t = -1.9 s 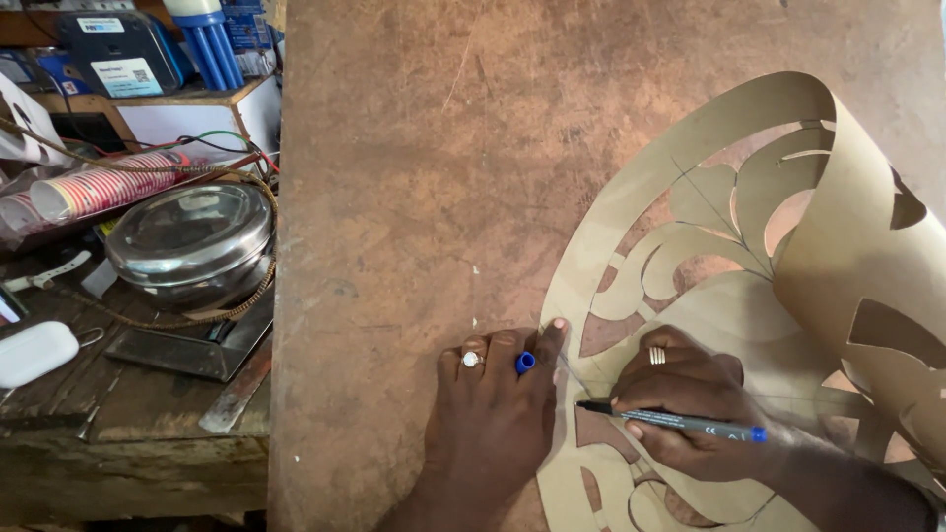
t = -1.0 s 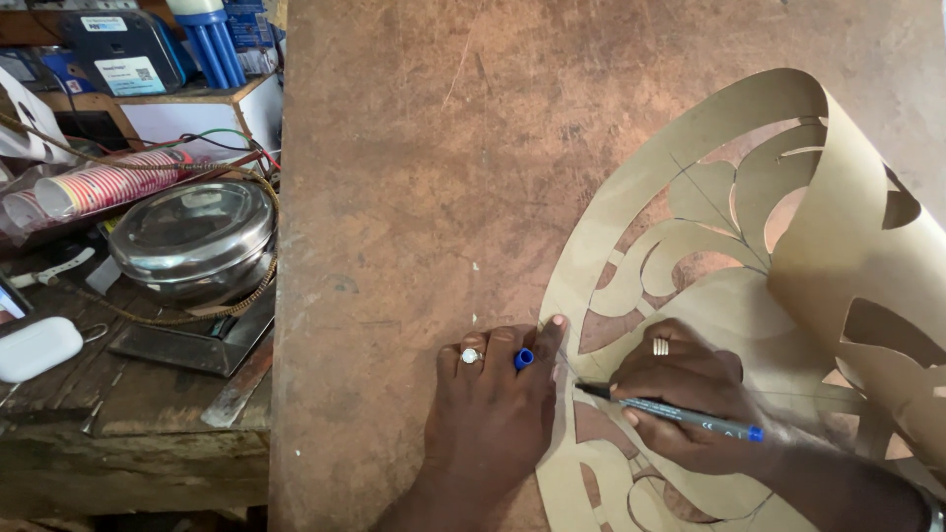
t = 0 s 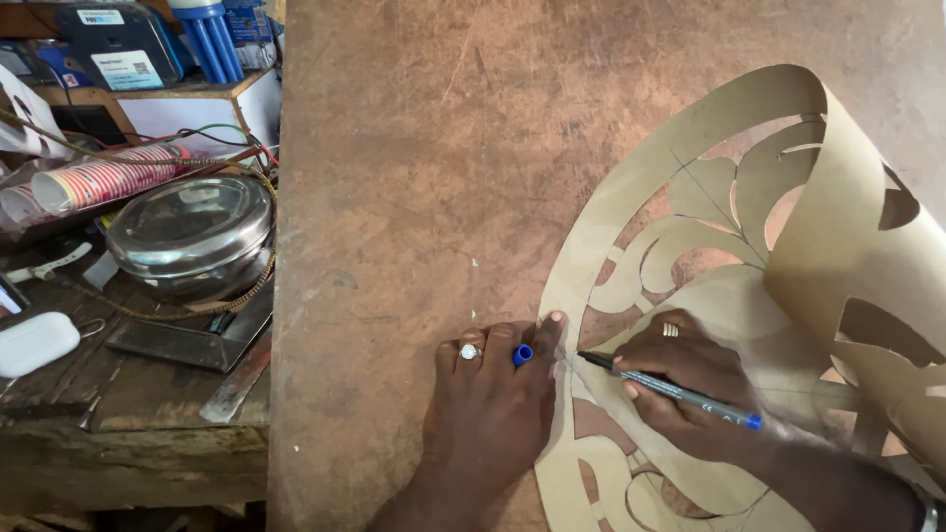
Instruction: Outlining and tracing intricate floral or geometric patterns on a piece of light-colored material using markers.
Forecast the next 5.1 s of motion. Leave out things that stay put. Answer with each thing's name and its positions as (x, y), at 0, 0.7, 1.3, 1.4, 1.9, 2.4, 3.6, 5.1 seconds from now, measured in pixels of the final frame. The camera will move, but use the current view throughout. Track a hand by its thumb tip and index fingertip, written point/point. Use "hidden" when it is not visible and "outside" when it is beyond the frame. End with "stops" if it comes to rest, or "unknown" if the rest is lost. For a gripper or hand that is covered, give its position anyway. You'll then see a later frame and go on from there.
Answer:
black marker with blue end: (671, 390) (700, 385) (715, 291) (719, 280) (686, 315) (673, 318) (675, 317) (699, 338)
round beige floral cut-out stencil: (758, 318) (758, 318) (818, 334) (815, 336) (781, 315) stops
left hand: (545, 376)/(554, 316) (545, 379)/(551, 318) (578, 406)/(560, 332) (577, 411)/(554, 333) (576, 408)/(551, 337) stops
right hand: (625, 384)/(625, 364) (652, 378)/(641, 349) (669, 319)/(684, 247) (677, 302)/(692, 238) (644, 318)/(640, 300) (630, 316)/(625, 298) (635, 316)/(628, 296) (649, 328)/(637, 308)

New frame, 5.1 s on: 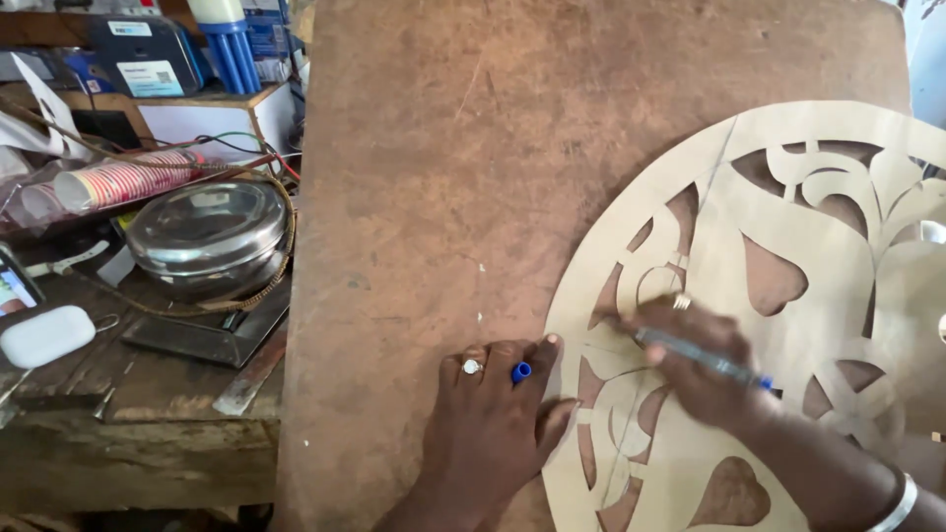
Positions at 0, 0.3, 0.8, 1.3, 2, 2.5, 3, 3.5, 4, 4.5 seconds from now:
black marker with blue end: (690, 352) (676, 359) (673, 373) (672, 369) (673, 367) (682, 366) (659, 356) (712, 375) (682, 369) (681, 373)
right hand: (644, 341)/(633, 322) (638, 358)/(630, 344) (633, 371)/(626, 355) (632, 366)/(627, 351) (633, 361)/(628, 347) (645, 357)/(636, 333) (629, 378)/(624, 327) (665, 362)/(656, 324) (639, 367)/(638, 353) (639, 368)/(638, 355)

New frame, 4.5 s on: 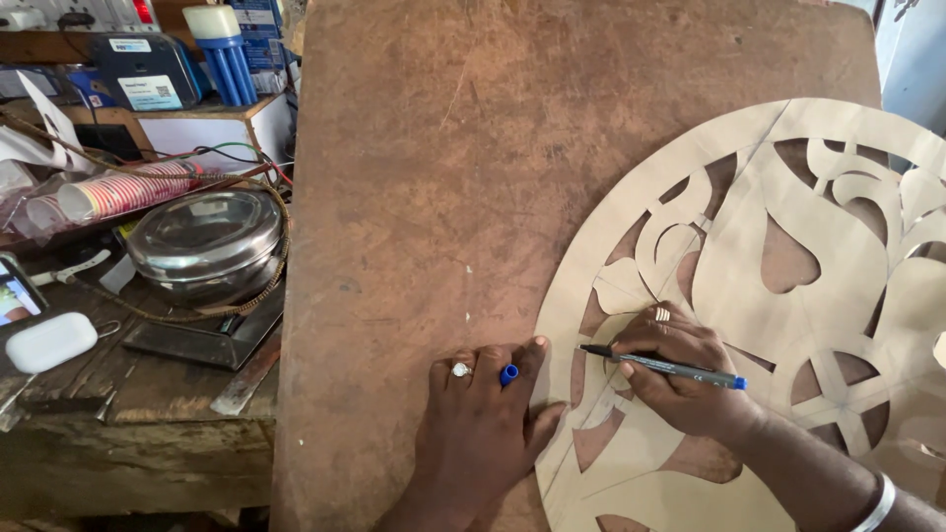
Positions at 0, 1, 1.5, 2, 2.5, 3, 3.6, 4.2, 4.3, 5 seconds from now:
black marker with blue end: (664, 366) (664, 429) (663, 448) (659, 449) (656, 450) (663, 446) (653, 444) (685, 270) (684, 273) (692, 308)
round beige floral cut-out stencil: (761, 332) (761, 332) (761, 332) (761, 332) (761, 332) (761, 332) (776, 345) (793, 343) (790, 344) (745, 324)
right hand: (624, 363)/(622, 350) (625, 431)/(621, 415) (620, 450)/(618, 432) (617, 447)/(616, 434) (618, 449)/(615, 435) (622, 444)/(619, 432) (628, 466)/(619, 416) (651, 283)/(673, 232) (649, 284)/(671, 237) (639, 307)/(638, 293)

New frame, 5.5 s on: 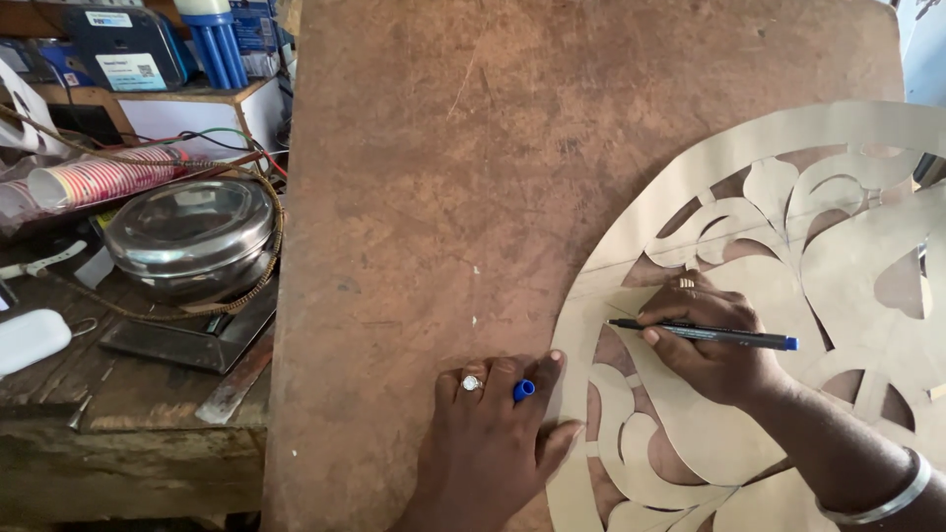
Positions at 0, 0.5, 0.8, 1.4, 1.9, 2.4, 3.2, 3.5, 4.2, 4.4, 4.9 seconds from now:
black marker with blue end: (704, 334) (700, 336) (701, 336) (700, 335) (699, 334) (699, 334) (702, 333) (703, 333) (705, 350) (708, 393) (686, 430)
right hand: (647, 332)/(650, 320) (646, 333)/(648, 320) (648, 331)/(648, 318) (647, 329)/(648, 317) (647, 327)/(648, 311) (647, 326)/(649, 309) (650, 324)/(652, 309) (648, 323)/(652, 307) (651, 342)/(650, 326) (647, 380)/(648, 369) (650, 450)/(645, 404)

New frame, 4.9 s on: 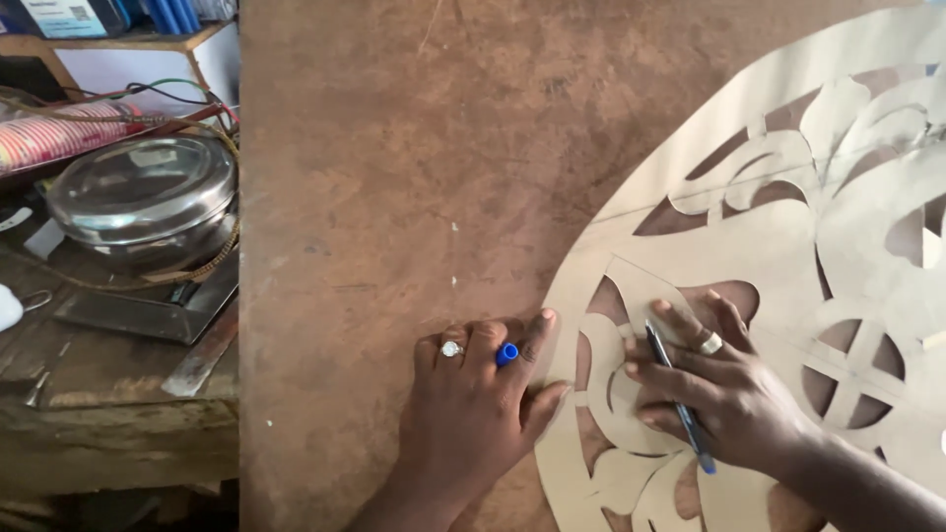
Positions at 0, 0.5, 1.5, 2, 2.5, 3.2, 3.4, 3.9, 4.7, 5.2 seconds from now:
black marker with blue end: (680, 396) (671, 328) (814, 342) (780, 362) (775, 360) (843, 353) (830, 357) (814, 358) (833, 361) (836, 360)
blue marker cap: (506, 353) (506, 356) (510, 353) (507, 354) (506, 354) (501, 359) (495, 361) stops
round beige floral cut-out stencil: (770, 297) (762, 340) (785, 407) stops
left hand: (559, 393)/(547, 315) (558, 393)/(540, 323) (560, 389)/(540, 321) (560, 386)/(538, 317) (559, 389)/(539, 321) (556, 388)/(537, 320) (557, 393)/(535, 325) stops
right hand: (642, 417)/(638, 371) (628, 336)/(654, 280) (775, 311)/(758, 289) (720, 324)/(727, 315) (716, 322)/(730, 313) (787, 318)/(797, 309) (779, 322)/(788, 311) (768, 323)/(776, 310) (793, 317)/(807, 311) (802, 315)/(812, 310)

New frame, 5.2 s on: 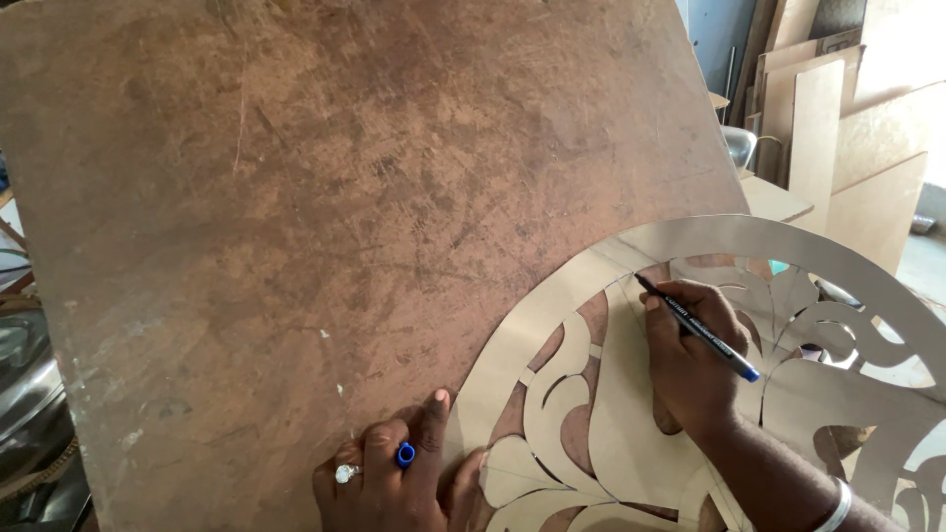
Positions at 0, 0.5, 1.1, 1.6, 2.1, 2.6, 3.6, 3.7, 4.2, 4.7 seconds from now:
black marker with blue end: (696, 327) (705, 328) (686, 347) (656, 373) (651, 374) stops
right hand: (659, 297)/(664, 290) (665, 300)/(671, 291) (639, 324)/(643, 309) (602, 353)/(607, 336) (597, 357)/(603, 342) stops

